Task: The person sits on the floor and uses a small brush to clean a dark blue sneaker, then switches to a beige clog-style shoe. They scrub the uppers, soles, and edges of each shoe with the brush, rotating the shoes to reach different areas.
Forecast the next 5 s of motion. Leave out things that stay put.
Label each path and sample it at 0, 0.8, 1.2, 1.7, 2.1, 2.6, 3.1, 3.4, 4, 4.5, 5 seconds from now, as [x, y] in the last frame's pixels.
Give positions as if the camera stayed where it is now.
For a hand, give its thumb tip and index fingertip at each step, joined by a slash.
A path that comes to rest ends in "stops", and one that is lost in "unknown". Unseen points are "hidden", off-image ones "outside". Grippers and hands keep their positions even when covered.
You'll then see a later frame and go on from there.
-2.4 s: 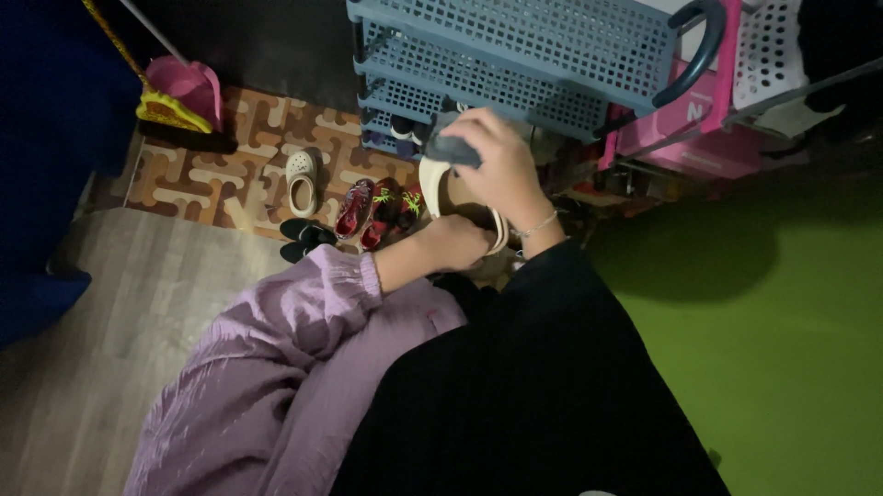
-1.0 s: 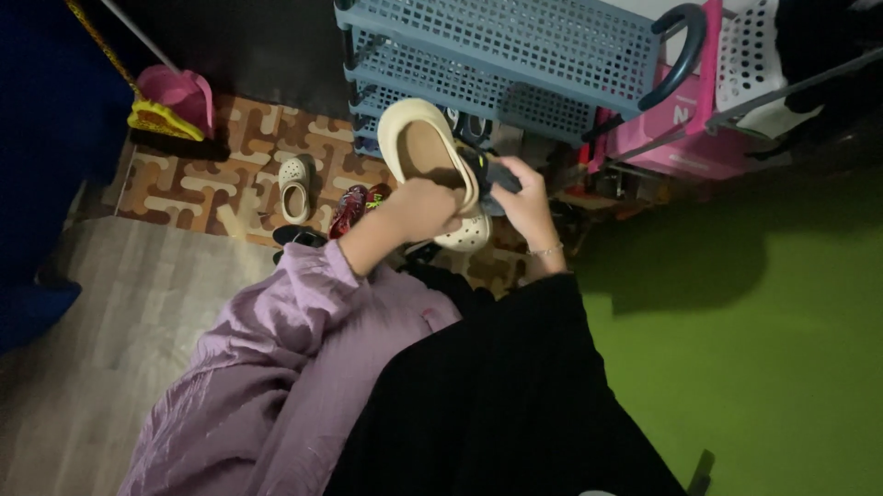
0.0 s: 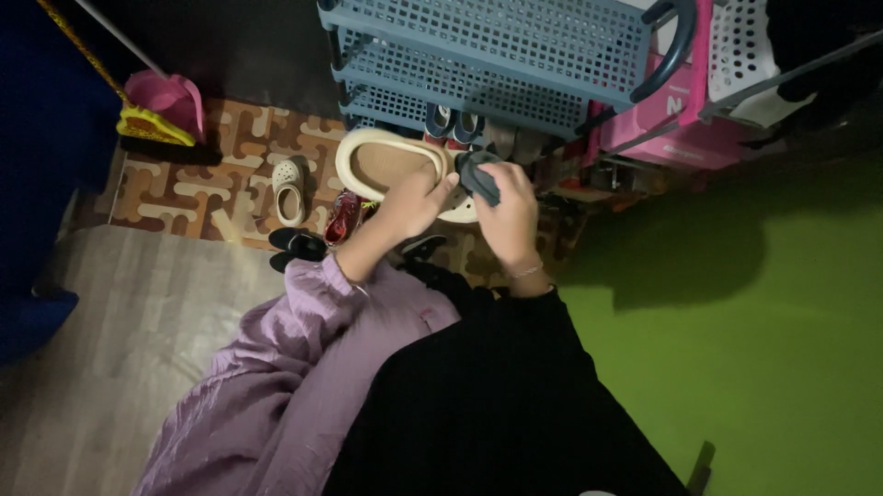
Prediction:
beige clog shoe: [411, 174] [420, 148] [431, 163] [430, 165] [426, 172] [415, 165] [406, 127] [413, 128] [446, 155] [452, 185] [427, 191]
dark grey cleaning cloth: [477, 176] [442, 196] [463, 181] [488, 131] [475, 129] [444, 147] [442, 189] [443, 198] [502, 179] [535, 147] [462, 150]
left hand: [452, 175]/[440, 185] [407, 143]/[410, 141] [424, 164]/[422, 156] [431, 174]/[428, 161] [431, 175]/[425, 163] [417, 166]/[414, 151] [375, 144]/[369, 137] [379, 133]/[376, 128] [429, 153]/[427, 140] [457, 199]/[456, 185] [460, 218]/[452, 191]
right hand: [478, 190]/[479, 168] [432, 212]/[436, 192] [463, 179]/[469, 161] [490, 125]/[501, 97] [474, 120]/[480, 99] [444, 178]/[431, 154] [432, 210]/[429, 187] [432, 209]/[434, 194] [506, 166]/[519, 148] [536, 132]/[543, 104] [460, 171]/[456, 144]

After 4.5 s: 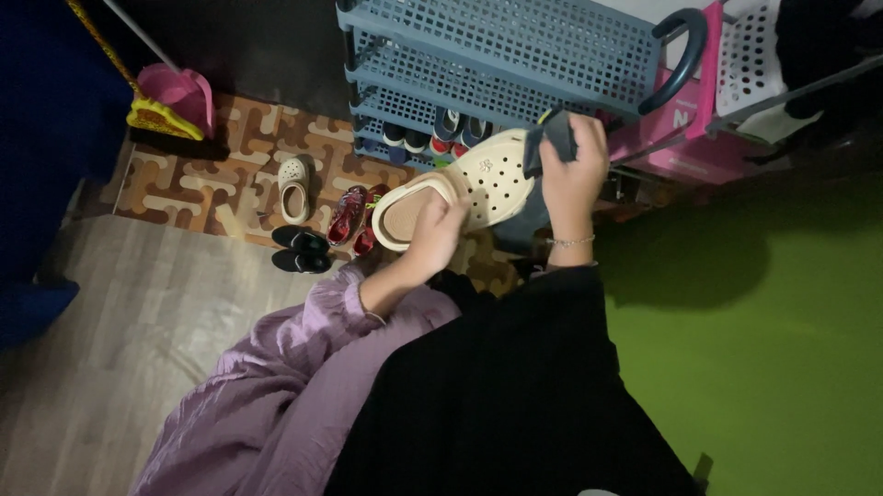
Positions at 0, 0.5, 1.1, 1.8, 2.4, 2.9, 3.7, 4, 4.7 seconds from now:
beige clog shoe: [459, 193] [434, 198] [443, 192] [446, 200] [433, 203] [431, 174] [451, 163] [440, 170] [439, 179]
dark grey cleaning cloth: [545, 158] [472, 159] [452, 180] [520, 172] [469, 173] [464, 187] [478, 205] [487, 171] [523, 144]
left hand: [464, 207]/[463, 192] [467, 226]/[459, 199] [468, 233]/[468, 199] [471, 239]/[466, 217] [455, 239]/[456, 201] [442, 216]/[432, 170] [450, 190]/[445, 161] [455, 205]/[450, 173] [456, 207]/[453, 178]
right hand: [546, 144]/[555, 116] [469, 179]/[467, 154] [448, 203]/[438, 188] [541, 158]/[536, 130] [471, 198]/[464, 170] [461, 208]/[453, 190] [469, 205]/[472, 205] [476, 172]/[478, 170] [522, 137]/[526, 113]

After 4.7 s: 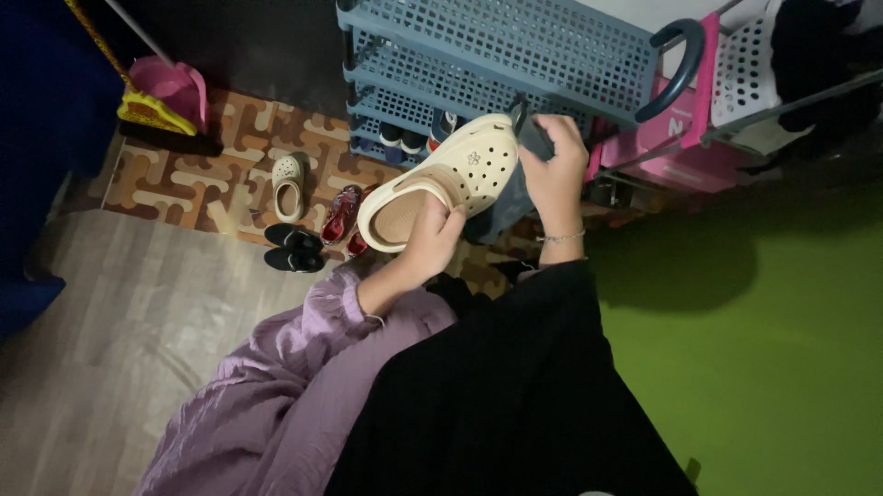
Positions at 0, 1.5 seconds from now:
beige clog shoe: [439, 183] [443, 153]
dark grey cleaning cloth: [524, 152] [478, 136]
left hand: [455, 212]/[453, 183] [472, 212]/[471, 197]
right hand: [523, 144]/[528, 121] [476, 143]/[465, 123]

